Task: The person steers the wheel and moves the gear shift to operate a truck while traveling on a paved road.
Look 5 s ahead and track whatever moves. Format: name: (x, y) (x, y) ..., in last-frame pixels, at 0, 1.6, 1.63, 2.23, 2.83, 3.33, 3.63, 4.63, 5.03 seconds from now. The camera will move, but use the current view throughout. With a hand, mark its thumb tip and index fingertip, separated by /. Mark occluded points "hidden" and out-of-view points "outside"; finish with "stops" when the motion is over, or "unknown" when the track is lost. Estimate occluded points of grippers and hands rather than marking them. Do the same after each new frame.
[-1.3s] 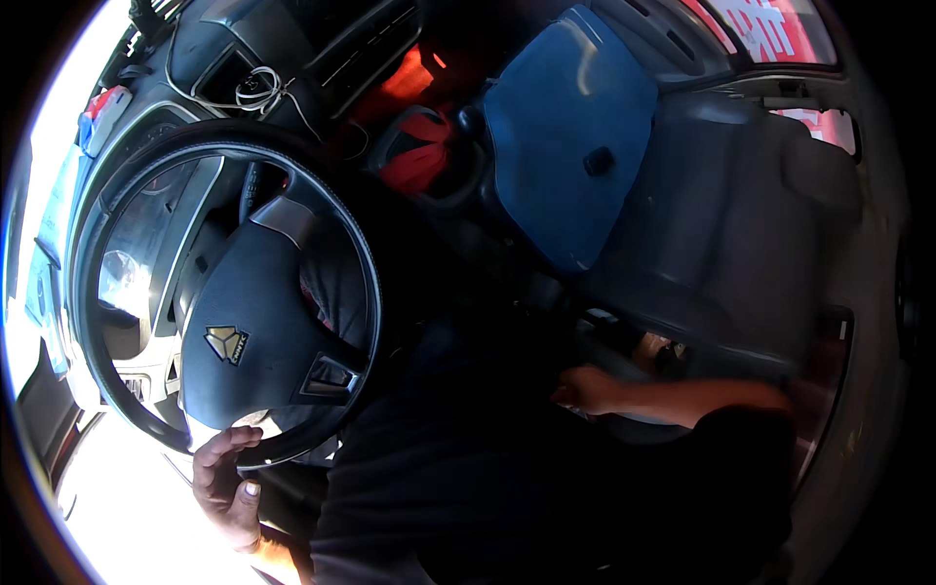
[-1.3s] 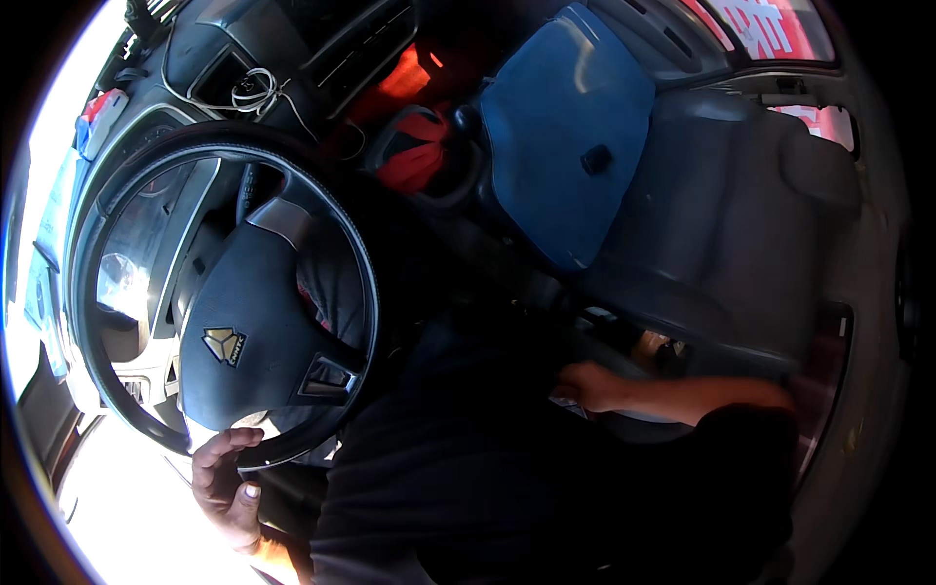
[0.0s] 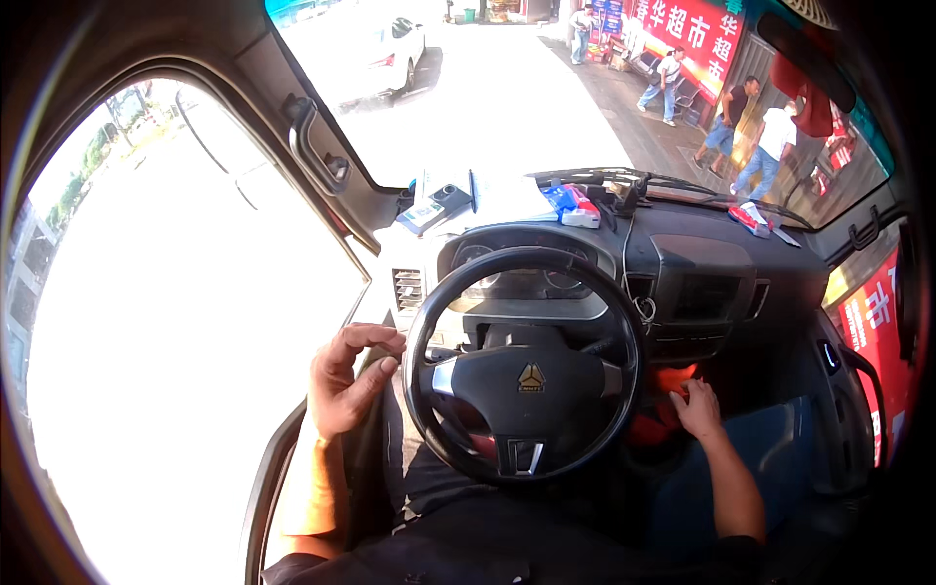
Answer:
black steering wheel: (524, 366) (522, 356) (521, 356) (526, 344) (523, 361) (520, 363) (524, 358) (534, 359) (541, 350)
gear shift lever with black knob: (687, 398) (672, 423) (672, 423) hidden hidden (695, 443) hidden hidden hidden
left hand: (391, 362)/(392, 340) (540, 467)/(547, 423) (550, 477)/(564, 436) (651, 315)/(637, 290) (536, 256)/(510, 240) (465, 267)/(446, 267) (420, 389)/(404, 394) (452, 314)/(443, 313) (508, 458)/(492, 455)
right hand: (673, 398)/(684, 387) (659, 425)/(666, 423) (659, 425)/(666, 421) (653, 521)/(668, 507) (616, 560)/(624, 559) (605, 429)/(615, 416) (604, 283)/(615, 288) (601, 392)/(608, 346) (484, 274)/(503, 247)

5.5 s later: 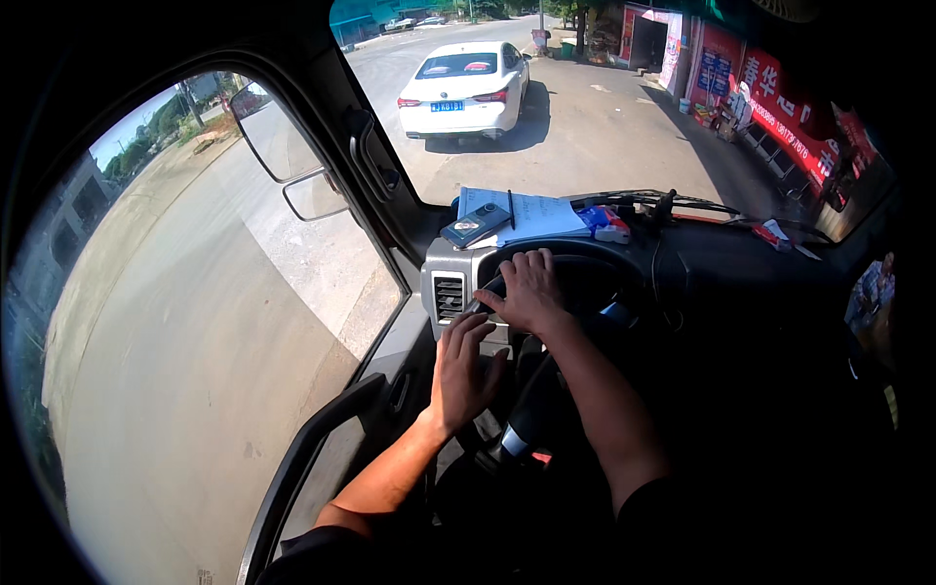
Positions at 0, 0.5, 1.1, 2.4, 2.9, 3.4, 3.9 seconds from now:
gear shift lever with black knob: hidden hidden hidden hidden hidden (690, 444) (726, 442)
left hand: (503, 355)/(486, 328) (459, 389)/(462, 368) (454, 371)/(458, 365) (447, 372)/(445, 379) (455, 387)/(449, 381) (506, 291)/(491, 298) (677, 480)/(684, 464)
right hand: (479, 292)/(511, 271) (480, 291)/(508, 265) (474, 292)/(504, 263) (474, 301)/(497, 269) (523, 280)/(536, 262) (649, 431)/(645, 425) (721, 420)/(724, 416)

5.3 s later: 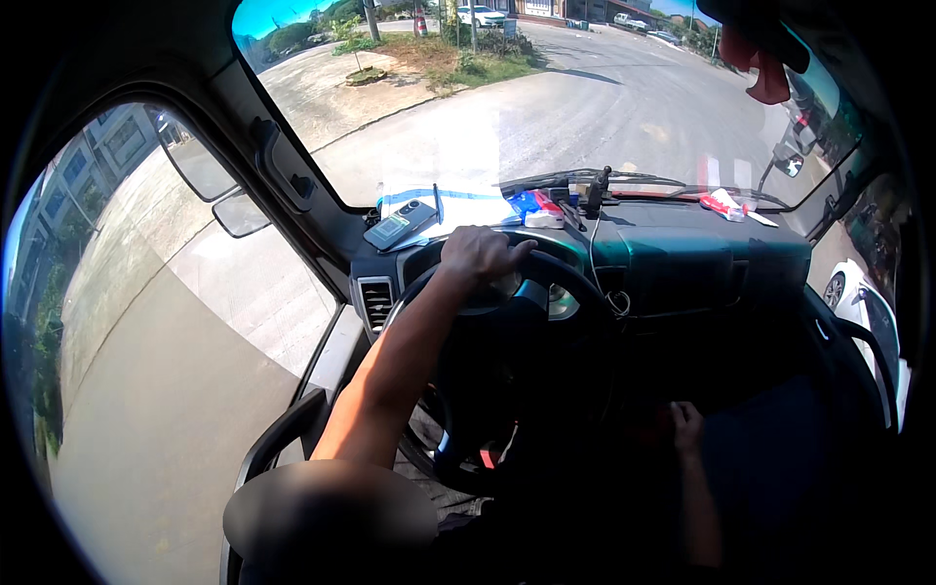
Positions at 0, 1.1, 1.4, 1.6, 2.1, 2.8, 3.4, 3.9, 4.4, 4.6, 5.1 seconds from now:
black steering wheel: (505, 373) (515, 358) (542, 325) (551, 315) (587, 283) (636, 224) (612, 186) (604, 146) (583, 144) (580, 131) (570, 113)
gear shift lever with black knob: (682, 420) (669, 411) (685, 397) (698, 386) (719, 353) (727, 285) hidden hidden hidden hidden hidden
left hand: (536, 247)/(508, 254) (644, 290)/(646, 246) (575, 480)/(608, 445) (502, 350)/(508, 302) (538, 220)/(537, 185) (721, 228)/(712, 226) (584, 216)/(582, 236) (616, 113)/(610, 113) (547, 128)/(542, 140) (572, 160)/(569, 173) (567, 79)/(561, 79)
right hand: (676, 403)/(673, 407) (667, 388)/(666, 393) (679, 372)/(679, 379) (689, 363)/(689, 370) (713, 332)/(713, 340) (718, 273)/(720, 276) (639, 156)/(639, 162) (573, 197)/(561, 189) (599, 120)/(595, 114) (548, 102)/(549, 107) (598, 162)/(581, 157)

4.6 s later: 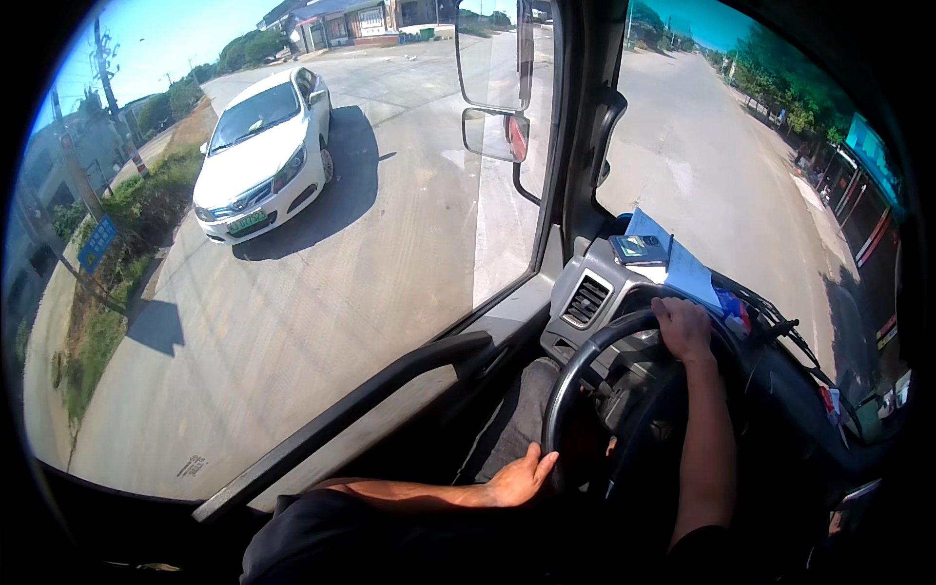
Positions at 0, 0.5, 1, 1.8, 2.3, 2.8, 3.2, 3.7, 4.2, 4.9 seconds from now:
black steering wheel: (646, 417) (662, 369) (664, 310) (648, 279) (637, 282) (630, 291) (624, 314) (617, 365) (615, 367) (631, 348)
gear shift lever with black knob: hidden hidden hidden hidden hidden hidden (720, 443) (700, 508) stops
left hand: (555, 456)/(542, 461) (730, 287)/(722, 273) (611, 299)/(589, 306) (630, 223)/(616, 228) (577, 249)/(567, 250) (563, 267)/(553, 255) (552, 299)/(539, 279) (543, 315)/(539, 302) (705, 323)/(688, 322) (583, 368)/(605, 339)
right hand: (652, 309)/(658, 316) (585, 501)/(585, 463) (698, 244)/(711, 249) (638, 366)/(638, 340) (704, 315)/(716, 314) (696, 346)/(705, 349) (710, 427)/(721, 428) (701, 491)/(702, 496) (697, 487)/(698, 490) (692, 489)/(697, 489)

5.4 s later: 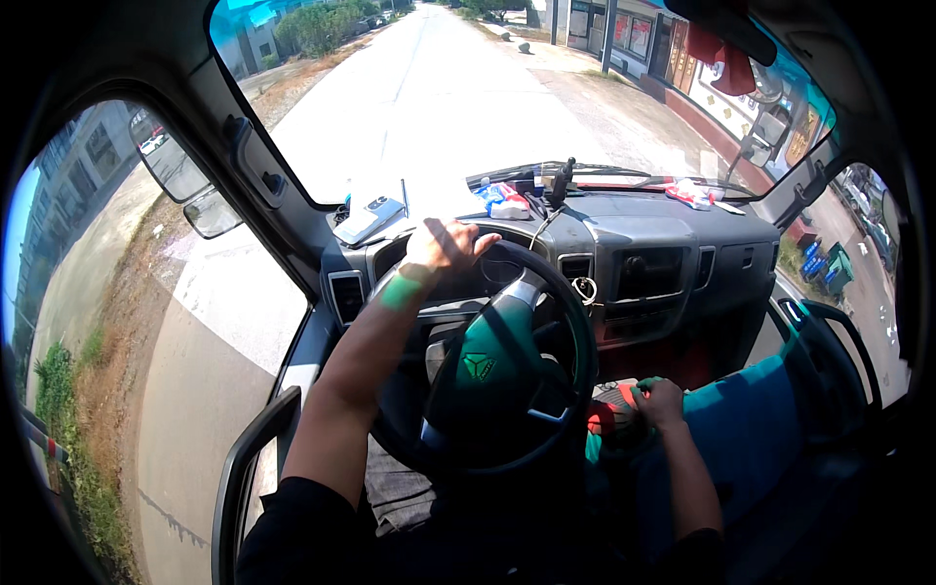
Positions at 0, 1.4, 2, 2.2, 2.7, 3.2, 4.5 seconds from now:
gear shift lever with black knob: (654, 395) (651, 374) (652, 375) (654, 373) (657, 372) (653, 371) (647, 369)
left hand: (492, 240)/(467, 243) (447, 252)/(422, 251) (416, 274)/(395, 270) (413, 274)/(392, 269) (428, 263)/(404, 264) (443, 256)/(417, 254) (434, 253)/(412, 259)
right hand: (631, 387)/(639, 382) (631, 358)/(638, 366) (636, 357)/(644, 365) (637, 356)/(645, 364) (640, 354)/(647, 361) (638, 353)/(646, 362) (630, 377)/(637, 368)

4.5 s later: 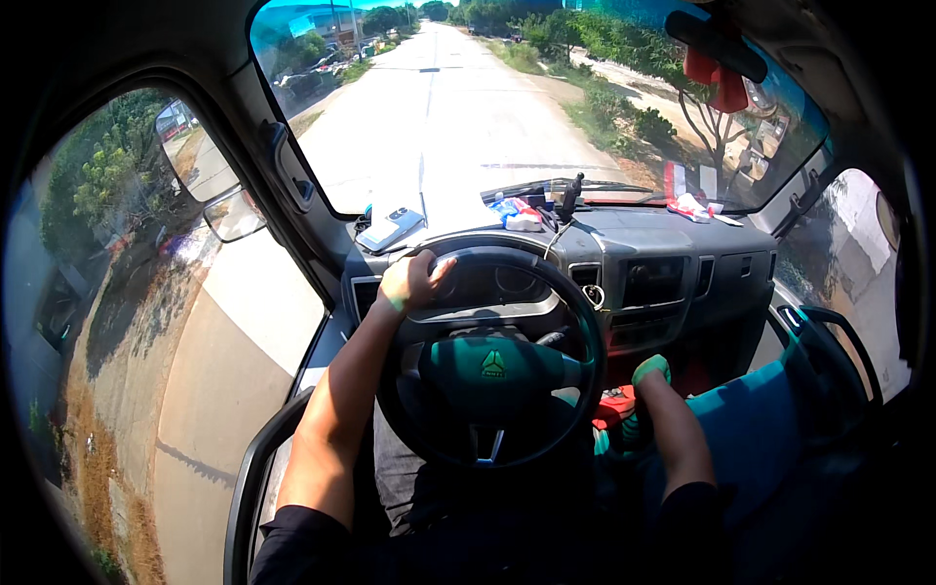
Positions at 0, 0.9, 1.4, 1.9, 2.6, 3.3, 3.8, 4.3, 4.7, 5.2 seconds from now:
gear shift lever with black knob: (649, 374) (657, 404) (658, 416) (647, 401) (666, 418) stops
left hand: (452, 261)/(431, 268) (455, 261)/(432, 267) (458, 259)/(433, 266) (446, 267)/(425, 270) (413, 309)/(396, 300) (422, 295)/(407, 285) (441, 281)/(426, 264) (453, 271)/(437, 258) (449, 275)/(432, 261) (444, 277)/(428, 259)
right hand: (633, 384)/(639, 377) (649, 407)/(651, 404) (649, 420)/(652, 418) (632, 383)/(639, 377) (577, 310)/(589, 288) (588, 327)/(599, 308) (596, 354)/(603, 340) (600, 359)/(606, 348) (600, 357)/(603, 344) (579, 386)/(584, 383)

